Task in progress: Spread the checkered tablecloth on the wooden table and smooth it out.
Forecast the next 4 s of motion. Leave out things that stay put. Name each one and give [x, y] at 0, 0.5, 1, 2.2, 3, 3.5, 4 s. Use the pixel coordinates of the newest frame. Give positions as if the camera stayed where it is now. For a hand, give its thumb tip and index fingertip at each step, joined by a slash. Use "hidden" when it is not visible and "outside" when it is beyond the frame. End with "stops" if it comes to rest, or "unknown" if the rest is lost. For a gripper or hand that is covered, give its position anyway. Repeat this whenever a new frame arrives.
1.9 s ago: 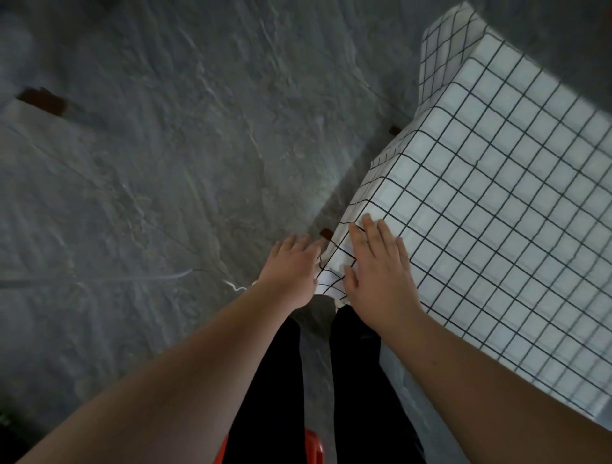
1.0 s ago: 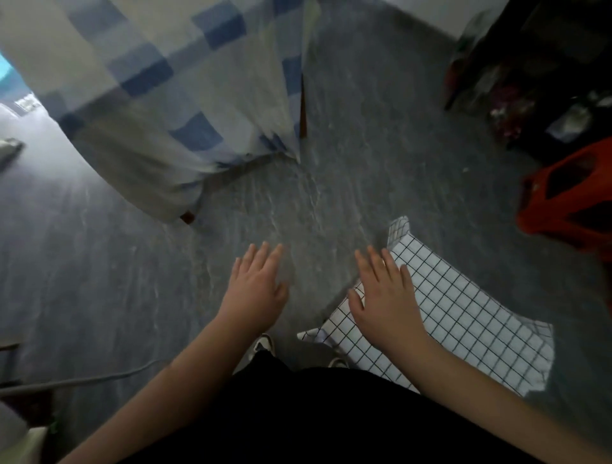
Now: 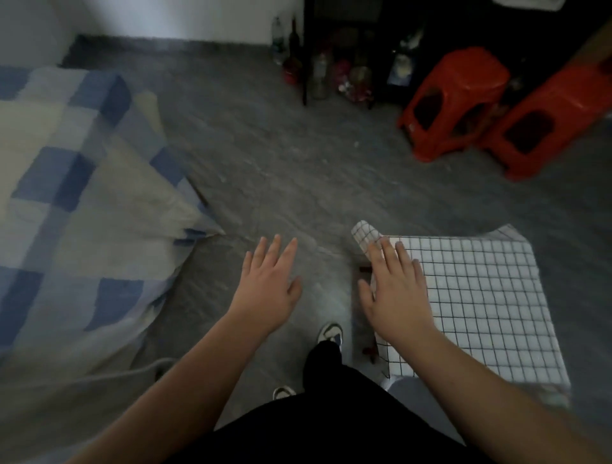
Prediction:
white checkered tablecloth: [464, 306] [464, 306] [464, 306] [456, 290] [467, 299] [469, 303] [470, 295]
left hand: [299, 276]/[291, 235] [386, 197]/[394, 169] [415, 192]/[431, 175] [377, 240]/[396, 240] [446, 239]/[455, 233] [438, 242]/[447, 242] [434, 244]/[451, 239]
right hand: [364, 280]/[375, 243] [437, 224]/[455, 204] [443, 217]/[468, 208] [388, 248]/[407, 246] [440, 246]/[462, 246] [435, 253]/[457, 252] [443, 261]/[462, 265]

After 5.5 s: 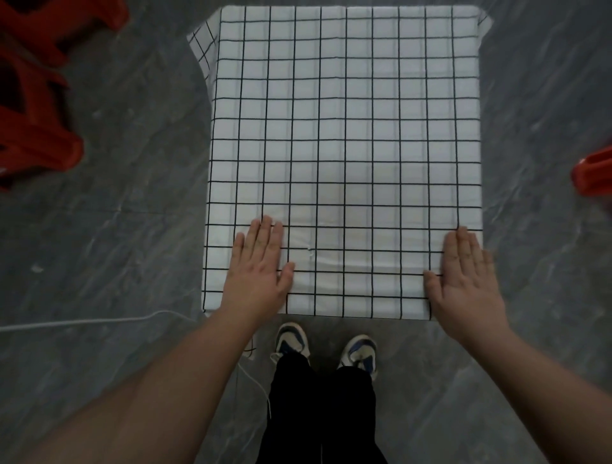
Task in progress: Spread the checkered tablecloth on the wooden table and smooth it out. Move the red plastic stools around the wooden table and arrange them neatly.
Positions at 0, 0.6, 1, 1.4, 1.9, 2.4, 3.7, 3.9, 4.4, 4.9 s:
white checkered tablecloth: [344, 163] [346, 168] [347, 167] [347, 171] [346, 161] [346, 163] [329, 172] stops
left hand: [289, 260]/[273, 221] [270, 197]/[262, 164] [269, 186]/[259, 152] [266, 142]/[255, 106] [270, 86]/[263, 54] [272, 84]/[265, 51] unknown
right hand: [430, 268]/[455, 233] [421, 199]/[436, 159] [417, 190]/[435, 155] [423, 144]/[442, 109] [415, 87]/[435, 54] [415, 79]/[434, 54] unknown

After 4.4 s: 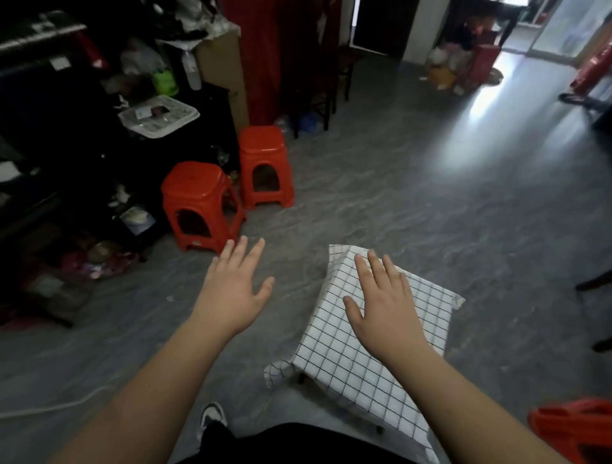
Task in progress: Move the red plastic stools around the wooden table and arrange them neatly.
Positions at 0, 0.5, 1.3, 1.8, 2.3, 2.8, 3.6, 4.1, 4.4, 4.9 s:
red plastic stool: [201, 201] [201, 201] [201, 201] [201, 201] [214, 217] [217, 219] [263, 258] [283, 306] [284, 317] [284, 313]
left hand: [271, 276]/[260, 236] [101, 230]/[86, 197] [125, 147]/[118, 130] [162, 153]/[158, 143] [175, 183]/[170, 172] [180, 185]/[177, 173] [230, 214]/[241, 201] [262, 259]/[280, 250] [268, 268]/[287, 260] [273, 243]/[287, 236]
right hand: [349, 293]/[362, 253] [165, 223]/[177, 189] [169, 152]/[177, 135] [191, 157]/[199, 145] [198, 183]/[208, 172] [198, 188]/[210, 176] [233, 231]/[255, 227] [255, 280]/[275, 286] [257, 290]/[276, 299] [266, 266]/[283, 270]

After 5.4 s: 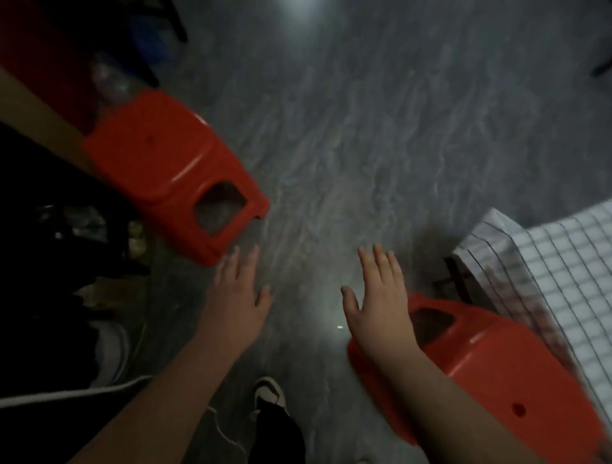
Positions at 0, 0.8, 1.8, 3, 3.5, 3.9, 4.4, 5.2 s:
red plastic stool: [172, 167] [172, 167] [217, 206] [399, 196] [444, 203] [463, 214] [476, 202] [470, 200]
left hand: [265, 287]/[251, 250] [111, 164]/[81, 144] [142, 147]/[108, 133] [441, 105]/[453, 73] [515, 119]/[537, 94] [532, 132]/[554, 113] [559, 75]/[575, 58] outside
right hand: [345, 287]/[364, 248] [159, 135]/[155, 99] [164, 128]/[156, 94] [466, 120]/[497, 113] [534, 142]/[567, 144] [550, 154]/[580, 158] [601, 115]/outside outside

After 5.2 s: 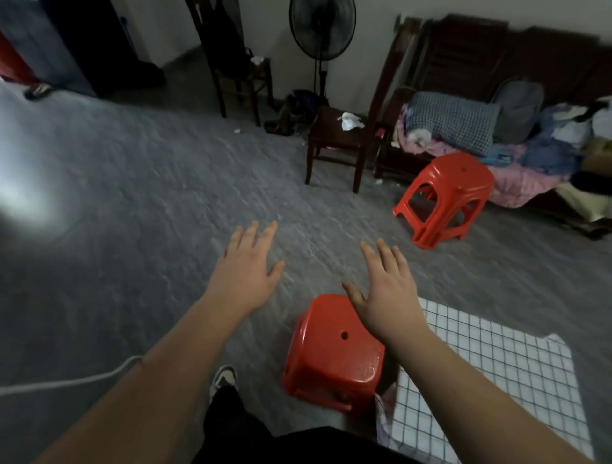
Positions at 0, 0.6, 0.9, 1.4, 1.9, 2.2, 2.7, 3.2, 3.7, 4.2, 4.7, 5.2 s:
red plastic stool: [447, 194] [447, 194] [447, 194] [447, 194] [447, 194] [447, 194] [447, 194] [443, 197] [444, 199] [476, 231] [478, 280] [465, 295]
left hand: [281, 260]/[270, 220] [224, 123]/[224, 97] [270, 108]/[274, 86] [354, 65]/[359, 50] [424, 67]/[436, 57] [460, 80]/[474, 72] [471, 131]/[480, 126] [449, 167]/[460, 156] [452, 169]/[464, 161] [491, 193]/[516, 192] [511, 244]/[542, 259] [508, 268]/[530, 291]
right hand: [346, 281]/[365, 241] [256, 145]/[278, 124] [295, 129]/[317, 112] [371, 90]/[391, 76] [432, 79]/[456, 70] [466, 88]/[490, 84] [479, 140]/[494, 138] [456, 175]/[476, 174] [460, 176]/[480, 177] [489, 202]/[514, 212] [499, 249]/[515, 271] [492, 265]/[491, 285]

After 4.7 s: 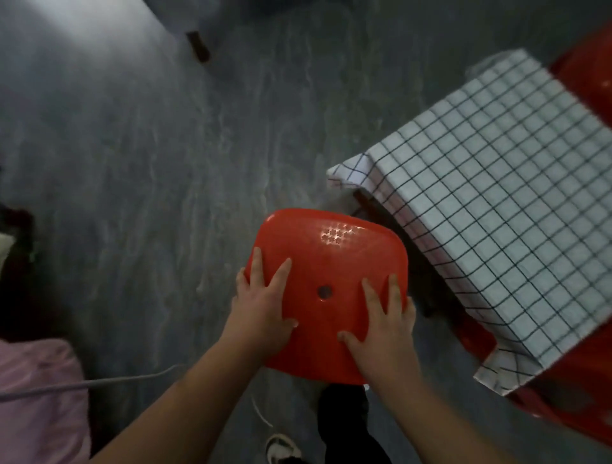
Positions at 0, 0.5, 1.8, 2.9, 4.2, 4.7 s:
red plastic stool: [325, 294] [365, 285] [369, 313] [309, 346] [293, 356] outside
left hand: [294, 320]/[286, 255] [339, 284]/[360, 231] [341, 312]/[370, 268] [273, 342]/[308, 304] [259, 351]/[292, 312] [173, 410]/[235, 321]
right hand: [338, 331]/[368, 275] [369, 311]/[417, 285] [368, 347]/[419, 329] [300, 388]/[351, 376] [286, 396]/[336, 383] outside

